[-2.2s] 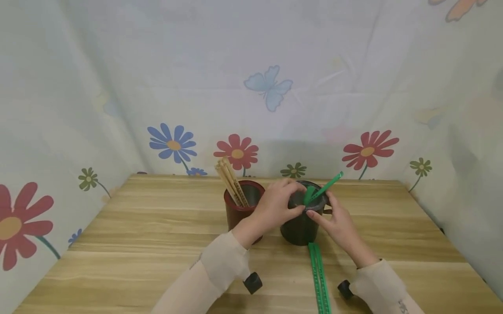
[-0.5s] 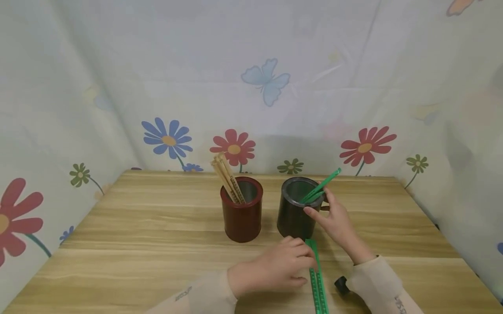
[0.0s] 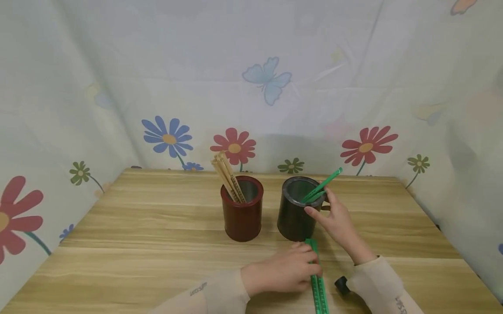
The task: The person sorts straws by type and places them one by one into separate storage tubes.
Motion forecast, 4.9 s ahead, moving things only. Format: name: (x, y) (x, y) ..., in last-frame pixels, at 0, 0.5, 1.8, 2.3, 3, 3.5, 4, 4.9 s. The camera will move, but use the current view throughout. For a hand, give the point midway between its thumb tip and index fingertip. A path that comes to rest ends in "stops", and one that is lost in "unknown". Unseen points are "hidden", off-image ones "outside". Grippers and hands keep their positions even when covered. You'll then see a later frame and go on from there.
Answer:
green wrapped straw: (314, 280) (314, 280) (311, 284) (311, 283) (309, 284) (315, 283) (330, 271) (309, 192)
left hand: (309, 275) (307, 278) (305, 277) (304, 277) (303, 277) (304, 273) (308, 255) (298, 207)

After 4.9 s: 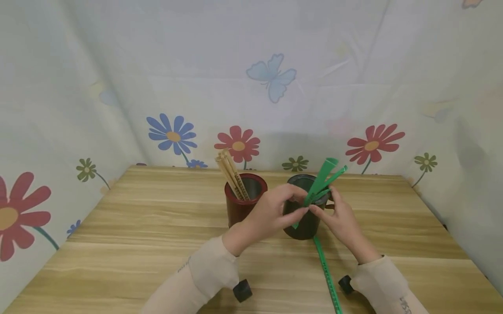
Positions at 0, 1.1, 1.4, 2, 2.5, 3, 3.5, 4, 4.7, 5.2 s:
green wrapped straw: (314, 190) (300, 170) (308, 176) (309, 179) (307, 185) (311, 187) stops
left hand: (302, 205) (297, 179) (300, 186) (301, 190) (302, 191) (304, 192) (300, 194) (320, 254) (319, 272) (321, 277)

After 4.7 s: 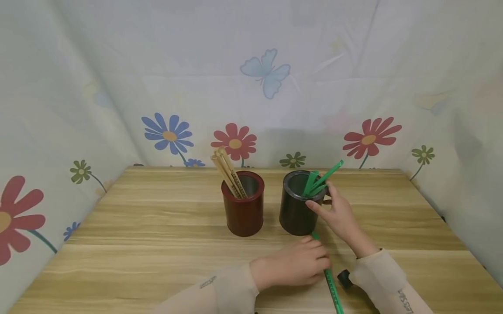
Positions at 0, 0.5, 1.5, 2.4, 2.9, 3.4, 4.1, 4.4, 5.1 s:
green wrapped straw: (329, 276) (326, 277) (332, 284) (334, 273) (355, 258) (321, 211) (304, 169) (296, 160) (304, 168)
left hand: (318, 268) (320, 273) (322, 276) (318, 257) (321, 239) (305, 214) (292, 178) (291, 170) (295, 182)

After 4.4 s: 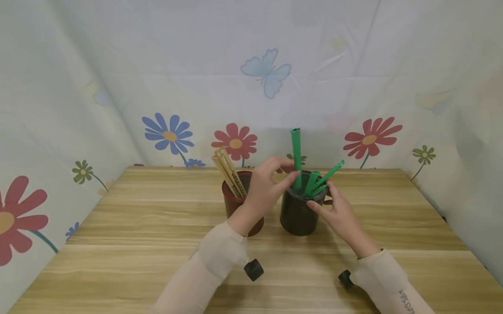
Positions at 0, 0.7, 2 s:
green wrapped straw: (297, 160) (305, 168) (317, 183)
left hand: (292, 170) (295, 182) (298, 189)

